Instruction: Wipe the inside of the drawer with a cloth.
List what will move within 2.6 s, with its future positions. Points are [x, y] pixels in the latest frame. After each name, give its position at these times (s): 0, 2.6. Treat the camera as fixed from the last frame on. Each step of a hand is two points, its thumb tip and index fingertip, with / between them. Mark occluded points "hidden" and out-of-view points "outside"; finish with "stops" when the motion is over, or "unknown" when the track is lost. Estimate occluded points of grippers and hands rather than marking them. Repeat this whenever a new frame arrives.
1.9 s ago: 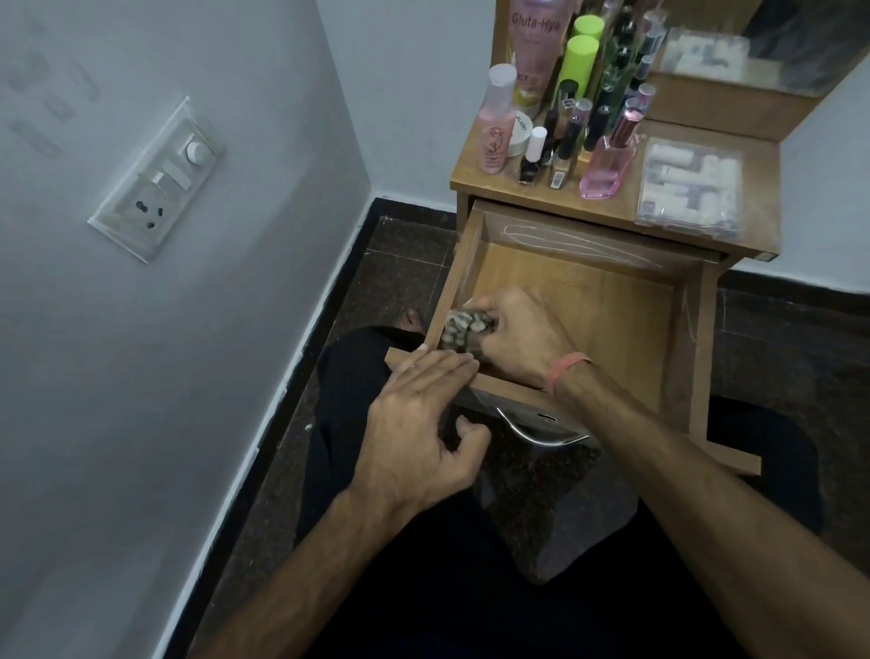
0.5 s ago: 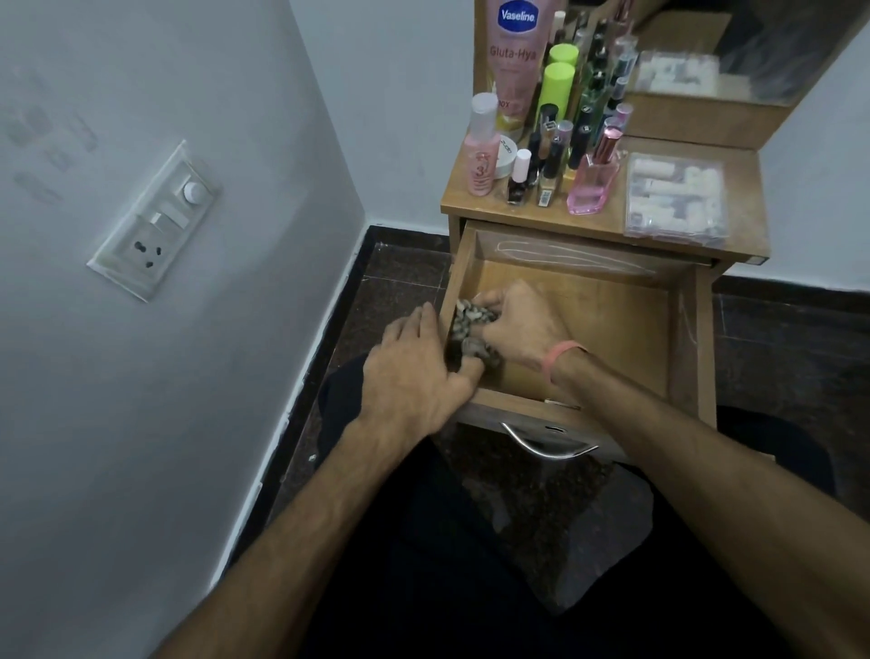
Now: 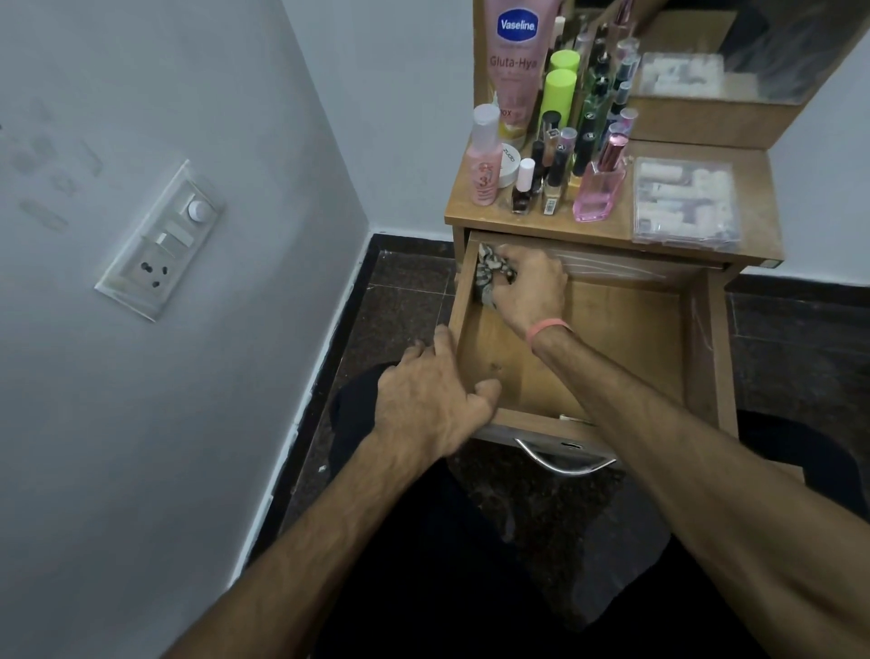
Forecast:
left hand: [483, 371]/[435, 321] [502, 344]/[461, 257]
right hand: [498, 279]/[496, 249] [503, 272]/[502, 270]

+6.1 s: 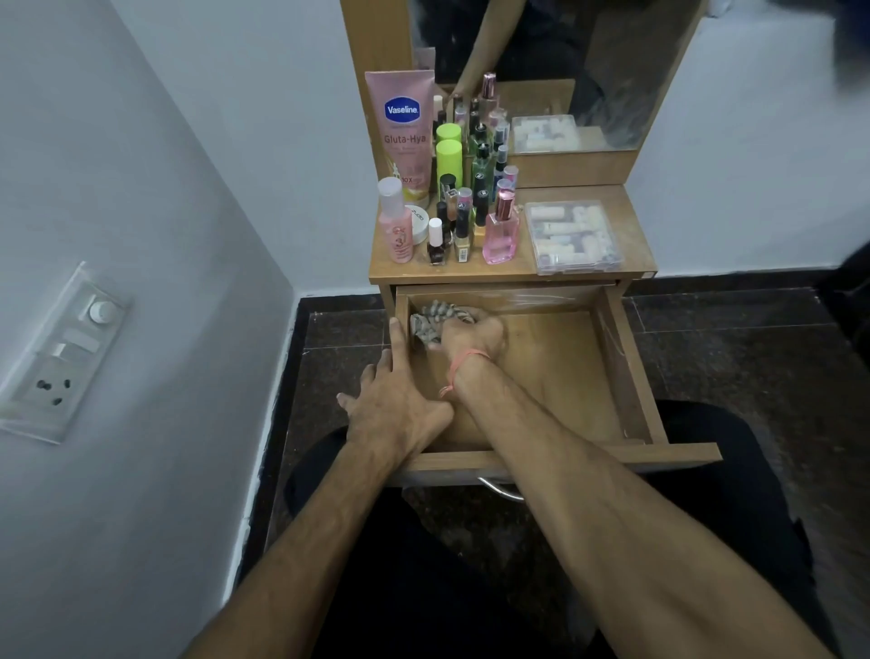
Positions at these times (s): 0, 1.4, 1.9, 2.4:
green and white checked cloth: [435, 321] [430, 316] [477, 321] [541, 326]
left hand: [453, 398]/[392, 311] [470, 397]/[392, 310] [442, 408]/[392, 312] [460, 389]/[402, 302]
right hand: [445, 327]/[450, 314] [433, 326]/[431, 298] [474, 324]/[484, 306] [541, 335]/[574, 320]

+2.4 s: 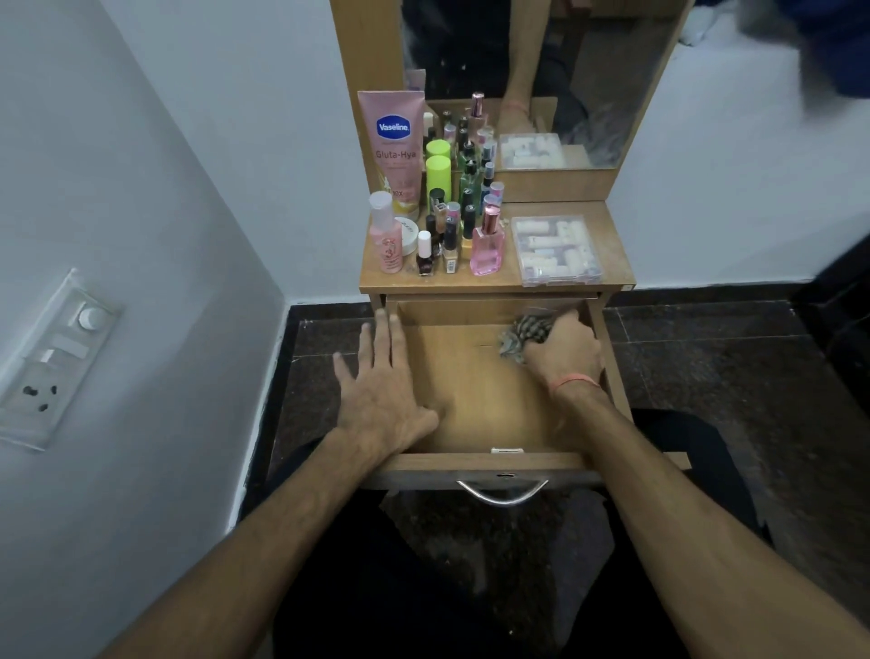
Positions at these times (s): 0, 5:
left hand: [448, 397]/[391, 311] [466, 370]/[431, 290]

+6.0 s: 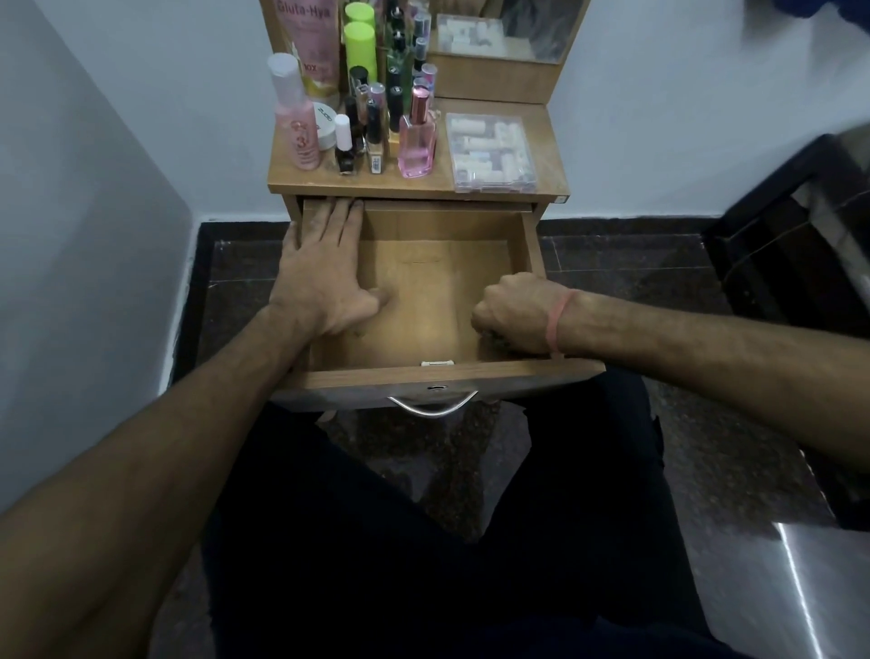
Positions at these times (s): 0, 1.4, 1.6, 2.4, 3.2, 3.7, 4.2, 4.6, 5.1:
green and white checked cloth: [492, 337] [425, 348] [483, 335] [637, 399] [517, 305] [501, 323] [508, 300] [505, 306] [422, 261]
left hand: [390, 286]/[351, 194] [382, 278]/[351, 199] [384, 276]/[352, 200] [514, 361]/[507, 346] [519, 365]/[506, 349] [513, 372]/[500, 354] stops
right hand: [494, 321]/[492, 327] [432, 348]/[399, 355] [496, 333]/[467, 329] [621, 406]/[661, 386] [533, 309]/[515, 295] [505, 314]/[498, 301] [521, 308]/[492, 291] [517, 303]/[511, 287] [443, 272]/[423, 249]

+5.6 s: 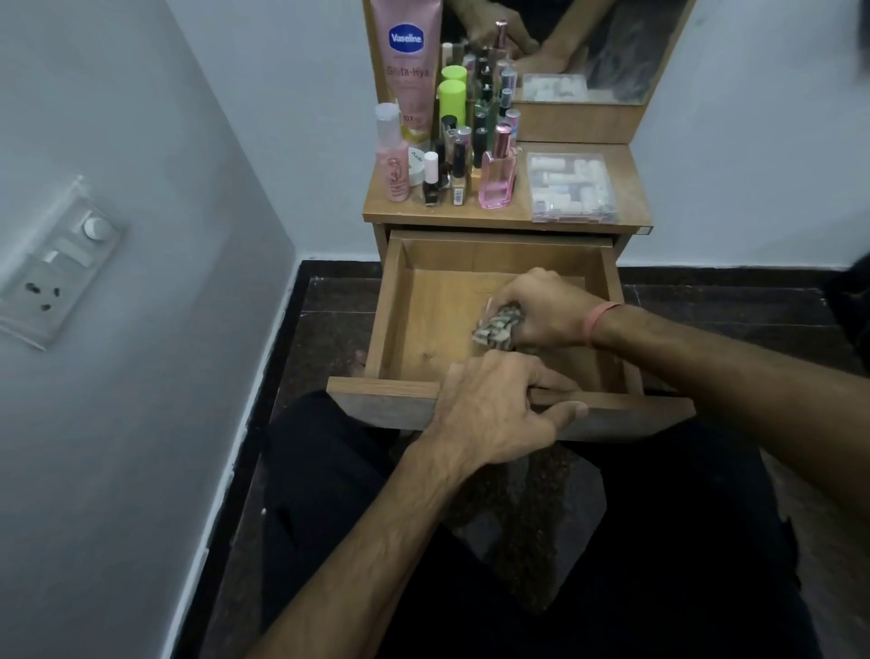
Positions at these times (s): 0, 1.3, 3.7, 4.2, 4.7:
green and white checked cloth: [499, 327] [423, 283] hidden hidden [540, 298]
left hand: [586, 393]/[576, 375] [571, 393]/[537, 401] [551, 366]/[515, 369] stops
right hand: [502, 333]/[485, 326] [444, 287]/[407, 266] unknown

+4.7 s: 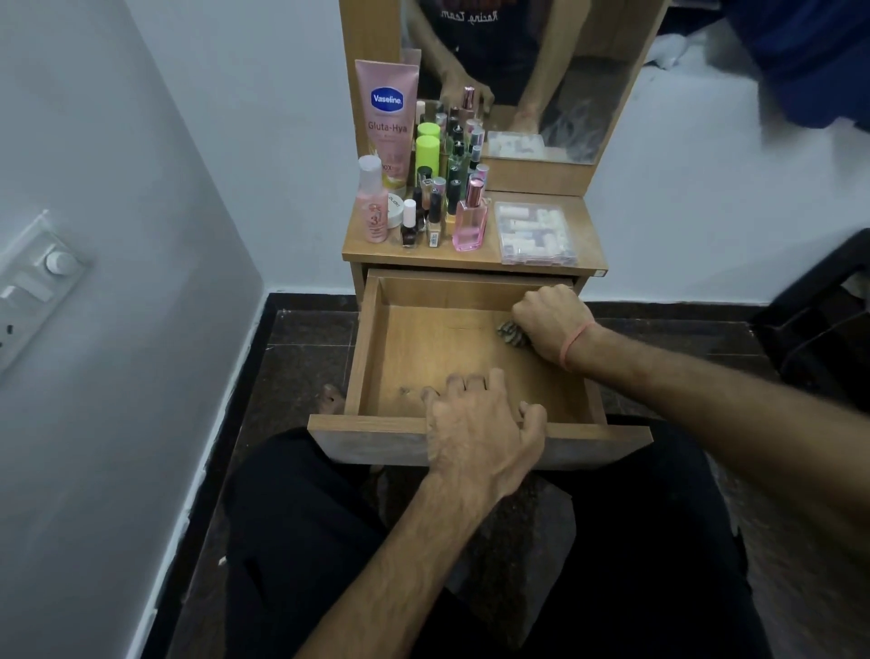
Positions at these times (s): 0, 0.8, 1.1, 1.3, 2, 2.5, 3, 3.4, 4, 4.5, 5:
green and white checked cloth: [511, 333] [504, 330] [486, 341] [491, 361] [508, 345] [500, 337] [510, 347] [508, 312] [503, 330] [502, 347] [526, 363]
left hand: [525, 401]/[495, 402] [510, 319]/[494, 311] [485, 313]/[480, 304] [493, 327]/[493, 318] [493, 324]/[469, 311] [496, 296]/[480, 269] [503, 311]/[501, 296] [500, 252]/[496, 261] [472, 312]/[474, 285] [451, 302]/[465, 293] [496, 401]/[500, 352]
right hand: [527, 320]/[529, 328] [516, 337]/[503, 321] [503, 329]/[494, 315] [493, 342]/[494, 307] [532, 312]/[535, 290] [521, 313]/[530, 267] [523, 326]/[515, 285] [521, 312]/[513, 295] [542, 337]/[539, 270] [552, 316]/[531, 290] [558, 350]/[538, 298]

